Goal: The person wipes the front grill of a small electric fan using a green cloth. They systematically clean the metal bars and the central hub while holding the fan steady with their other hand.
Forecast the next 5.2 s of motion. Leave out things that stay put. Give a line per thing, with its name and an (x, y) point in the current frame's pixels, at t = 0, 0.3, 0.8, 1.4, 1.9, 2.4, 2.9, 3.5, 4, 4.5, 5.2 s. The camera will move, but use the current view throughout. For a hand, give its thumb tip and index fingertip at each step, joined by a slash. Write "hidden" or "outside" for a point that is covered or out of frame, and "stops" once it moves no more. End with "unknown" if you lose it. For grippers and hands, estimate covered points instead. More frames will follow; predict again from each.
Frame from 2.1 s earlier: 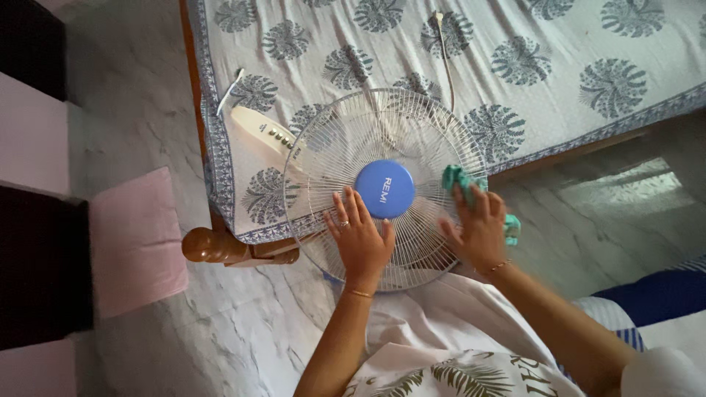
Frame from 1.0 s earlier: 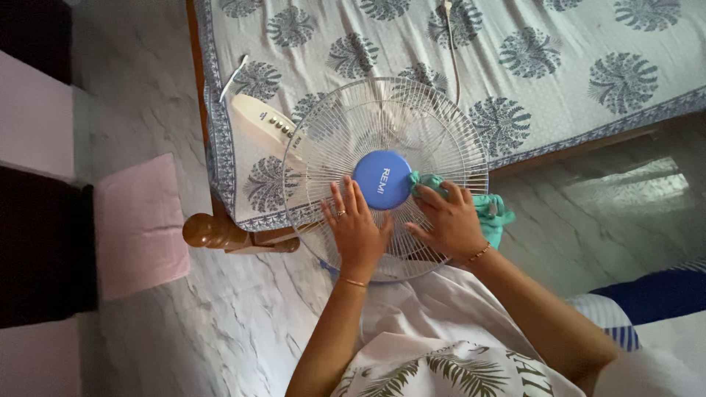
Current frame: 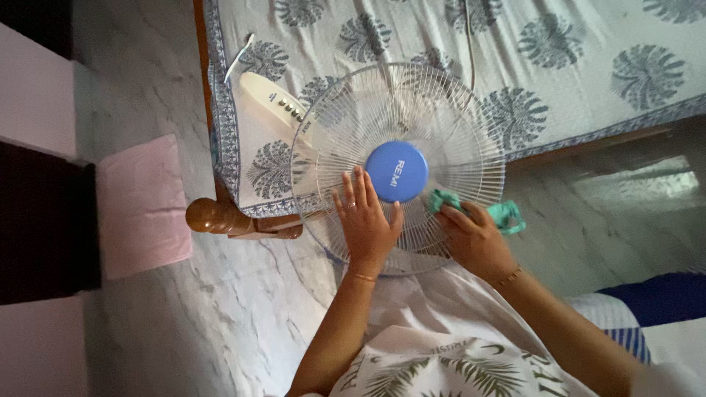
green cloth: (480, 213) (480, 220) (480, 225) (476, 227) (477, 231) (475, 244) (469, 233) (464, 228) (385, 231) (241, 237) (363, 248)
left hand: (394, 201)/(360, 172) (394, 201)/(360, 172) (393, 201)/(359, 172) (384, 199)/(358, 171) (379, 197)/(357, 170) (379, 198)/(356, 170) (374, 199)/(357, 171) (371, 217)/(357, 188) (361, 222)/(356, 202) (294, 226)/(287, 213) (397, 286)/(387, 249)
right hand: (451, 240)/(436, 216) (454, 244)/(435, 227) (436, 235)/(423, 218) (420, 218)/(409, 205) (425, 233)/(408, 215) (424, 255)/(414, 244) (404, 222)/(396, 205) (400, 213)/(386, 199) (383, 189)/(377, 172) (411, 172)/(397, 171) (402, 183)/(394, 177)

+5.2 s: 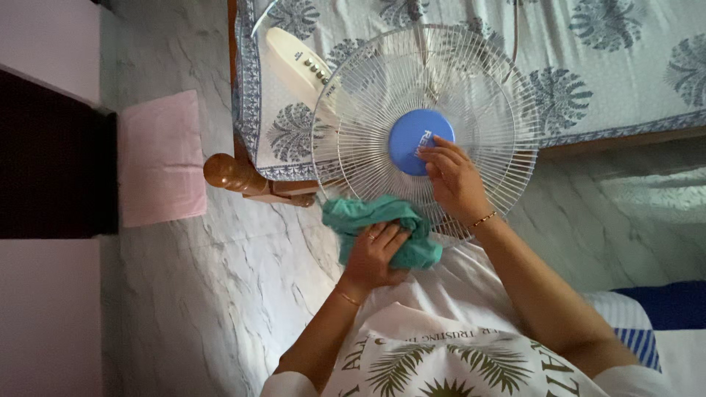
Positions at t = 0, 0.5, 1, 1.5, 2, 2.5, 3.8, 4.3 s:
green cloth: (381, 227) (381, 202) (381, 202) (378, 199) (372, 205) (363, 204) (366, 185) (352, 171)
left hand: (413, 269)/(406, 231) (419, 220)/(419, 195) (403, 230)/(411, 192) (407, 225)/(395, 192) (421, 201)/(393, 160) (392, 197)/(351, 171) (401, 168)/(387, 144) (378, 153)/(365, 131)
right hand: (430, 163)/(422, 156) (429, 162)/(423, 158) (429, 166)/(421, 158) (415, 180)/(413, 154) (418, 178)/(415, 155) (421, 172)/(415, 157) (421, 182)/(411, 161) (421, 178)/(415, 163)

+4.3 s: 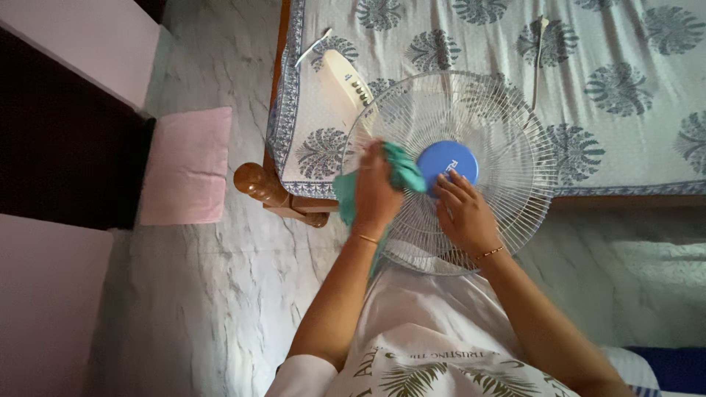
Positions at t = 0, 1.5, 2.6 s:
green cloth: (377, 185) (387, 189) (375, 163)
left hand: (404, 171)/(394, 151) (429, 175)/(421, 142) (399, 160)/(400, 135)
right hand: (440, 201)/(435, 187) (439, 202)/(436, 198) (431, 178)/(445, 144)

